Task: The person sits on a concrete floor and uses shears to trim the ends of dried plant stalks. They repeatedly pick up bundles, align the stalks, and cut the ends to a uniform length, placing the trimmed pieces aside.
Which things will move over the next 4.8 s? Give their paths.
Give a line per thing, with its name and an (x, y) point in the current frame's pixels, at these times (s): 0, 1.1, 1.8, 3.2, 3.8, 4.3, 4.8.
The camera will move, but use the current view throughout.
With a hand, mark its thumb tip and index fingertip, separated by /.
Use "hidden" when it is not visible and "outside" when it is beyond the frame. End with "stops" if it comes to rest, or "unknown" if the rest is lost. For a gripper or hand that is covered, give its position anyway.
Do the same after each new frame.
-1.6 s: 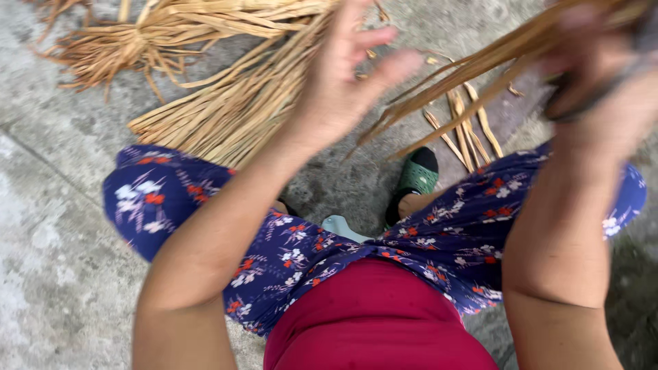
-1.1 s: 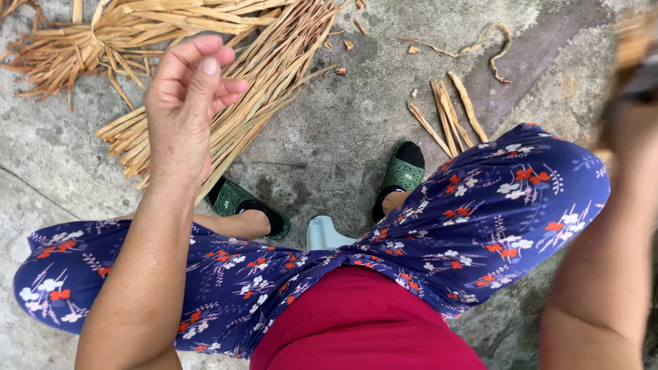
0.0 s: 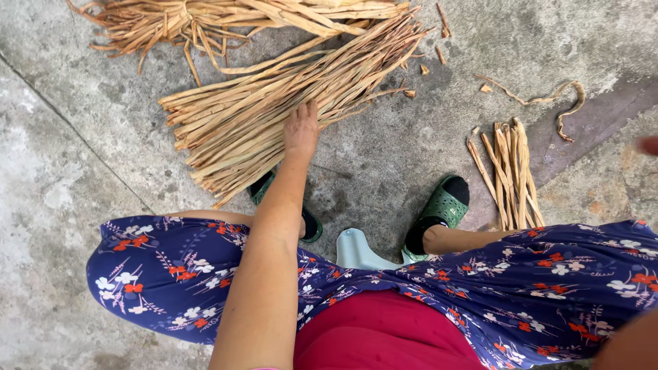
large metal shears: hidden (565, 55) (488, 91) (504, 102) (540, 93) (522, 95) (514, 95)
bunch of dried stalks: hidden (274, 37) (362, 27) (380, 48) (358, 18) (358, 24) (352, 26)
left hand: (315, 123)/(312, 92) (299, 14)/(304, 20) (350, 44)/(349, 38) (356, 80)/(358, 41) (334, 64)/(333, 49) (320, 64)/(319, 75) (316, 64)/(315, 71)
right hand: (596, 166)/(631, 128) (519, 81)/(533, 54) (450, 118)/(482, 58) (463, 121)/(489, 76) (488, 112)/(518, 73) (476, 115)/(506, 70) (473, 115)/(493, 88)

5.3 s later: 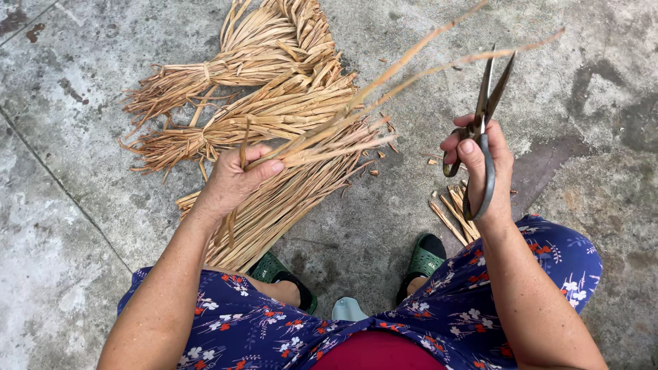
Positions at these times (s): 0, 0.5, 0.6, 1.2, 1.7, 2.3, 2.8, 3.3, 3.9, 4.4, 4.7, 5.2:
large metal shears: (479, 132) (488, 129) (482, 129) (468, 127) (375, 148) (446, 117) (398, 153) (403, 241) (440, 108) (439, 112) (432, 118) (440, 117)
bunch of dried stalks: (308, 142) (308, 145) (308, 146) (311, 156) (304, 128) (438, 106) (355, 110) (267, 114) (374, 178) (362, 181) (358, 183) (356, 184)
left hand: (282, 167)/(283, 164) (280, 173)/(280, 164) (280, 174)/(279, 165) (289, 174)/(288, 172) (305, 98)/(318, 110) (398, 177)/(389, 185) (333, 97)/(338, 76) (270, 81)/(273, 78) (403, 177)/(390, 148) (379, 170)/(386, 163) (377, 174)/(388, 160) (377, 176)/(380, 169)
right hand: (462, 140)/(458, 125) (465, 138)/(462, 131) (466, 135)/(458, 130) (449, 142)/(447, 136) (352, 186)/(361, 149) (417, 109)/(426, 97) (388, 136)/(381, 137) (388, 255)/(379, 241) (396, 137)/(421, 103) (399, 148)/(415, 111) (396, 158)/(403, 121) (398, 146)/(416, 114)

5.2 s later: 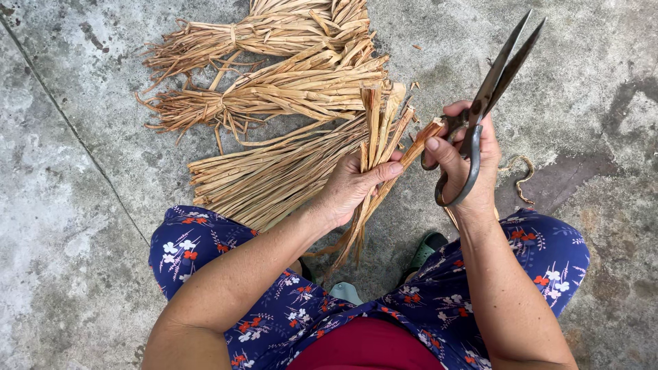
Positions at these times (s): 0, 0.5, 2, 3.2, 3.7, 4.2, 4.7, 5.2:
large metal shears: (475, 115) (416, 157) (415, 159) (462, 161) (451, 138) (456, 139) (409, 163) (421, 159)
bunch of dried stalks: (374, 173) (370, 159) (365, 166) (368, 171) (384, 181) (375, 177) (366, 165) (363, 165)
left hand: (397, 168)/(400, 160) (386, 150)/(390, 140) (385, 157)/(391, 149) (383, 159)/(390, 147) (405, 179)/(406, 149) (396, 173)/(402, 172) (381, 159)/(387, 151) (386, 162)/(389, 144)
right hand: (426, 140)/(449, 108) (387, 175)/(404, 129) (388, 183)/(404, 142) (411, 169)/(432, 148) (406, 151)/(431, 130) (410, 161)/(431, 135) (379, 182)/(407, 145) (396, 178)/(402, 147)

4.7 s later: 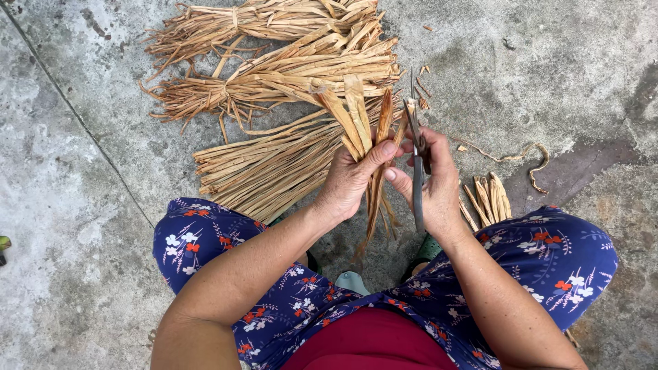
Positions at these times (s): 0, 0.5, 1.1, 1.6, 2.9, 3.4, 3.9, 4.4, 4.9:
large metal shears: (416, 152) (429, 148) (417, 156) (412, 156) (479, 119) (464, 124) (452, 126) (431, 149) (408, 159)
bunch of dried stalks: (372, 154) (368, 155) (370, 156) (375, 157) (378, 170) (376, 165) (379, 166) (366, 159) (364, 160)
left hand: (388, 148)/(394, 140) (393, 152)/(397, 133) (388, 152)/(393, 141) (389, 151)/(395, 145) (388, 150)/(398, 158) (404, 165)/(404, 162) (409, 170)/(396, 161) (391, 148)/(390, 143) (389, 145)/(384, 143)
right hand: (385, 172)/(415, 133) (403, 169)/(410, 136) (382, 176)/(412, 132) (380, 171)/(409, 138) (437, 146)/(442, 113) (420, 147)/(436, 116) (410, 150)/(427, 121) (397, 163)/(412, 130) (382, 173)/(395, 147)

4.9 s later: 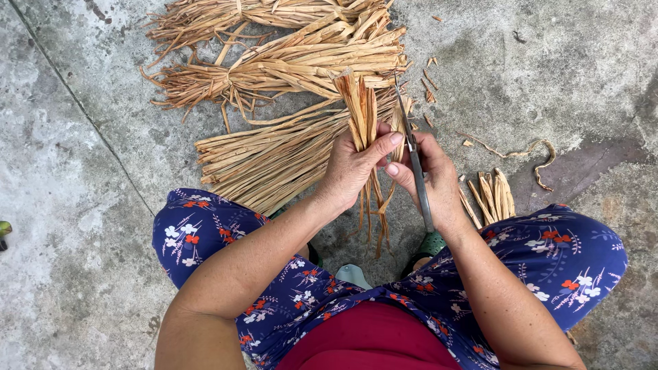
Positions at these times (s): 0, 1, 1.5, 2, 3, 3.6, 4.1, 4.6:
large metal shears: (413, 152) (460, 120) (495, 117) (445, 128) (471, 135) (417, 158) stops
bunch of dried stalks: (369, 152) (399, 173) (377, 164) (374, 166) (382, 170) (368, 156) stops
single dried stalk: hidden hidden (408, 191) (406, 206) (401, 210) stops
left hand: (394, 138)/(389, 135) (423, 179)/(408, 169) (389, 134)/(400, 119) (383, 126)/(388, 144) (413, 172)/(412, 157) (392, 137)/(388, 132) stops
right hand: (387, 166)/(400, 140) (413, 140)/(438, 115) (445, 137)/(468, 110) (404, 150)/(424, 125) (420, 149)/(445, 123) (384, 177)/(407, 138) (382, 175)/(405, 145) (390, 168)/(402, 155)

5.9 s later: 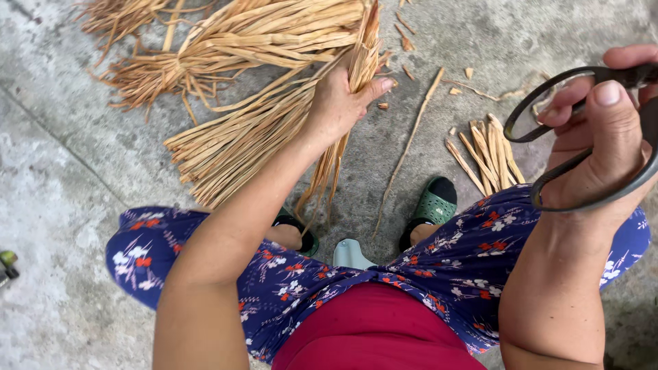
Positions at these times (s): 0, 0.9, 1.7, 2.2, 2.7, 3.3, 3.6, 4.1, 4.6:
large metal shears: (612, 113) (636, 130) (601, 114) (499, 88) (482, 102) (437, 134) (467, 91) (555, 85) hidden
bunch of dried stalks: (347, 103) (385, 160) (389, 157) (379, 149) (363, 139) (362, 142) (374, 126) (465, 111) (551, 94)
single dried stalk: (409, 144) (408, 134) (435, 123) (436, 133) (385, 129) hidden hidden hidden hidden
left hand: (387, 85)/(375, 77) (404, 153)/(397, 138) (412, 160)/(419, 152) (408, 156)/(416, 148) (388, 148)/(394, 140) (388, 149)/(391, 136) (405, 136)/(402, 105) (444, 127)/(445, 76) (336, 96)/(340, 79)
right hand: (588, 97)/(597, 85) (593, 137)/(590, 124) (548, 114)/(572, 97) (452, 107)/(471, 87) (442, 122)/(467, 64) (427, 154)/(430, 109) (420, 141)/(450, 69) (505, 95)/(547, 60) (630, 125)/(652, 107)

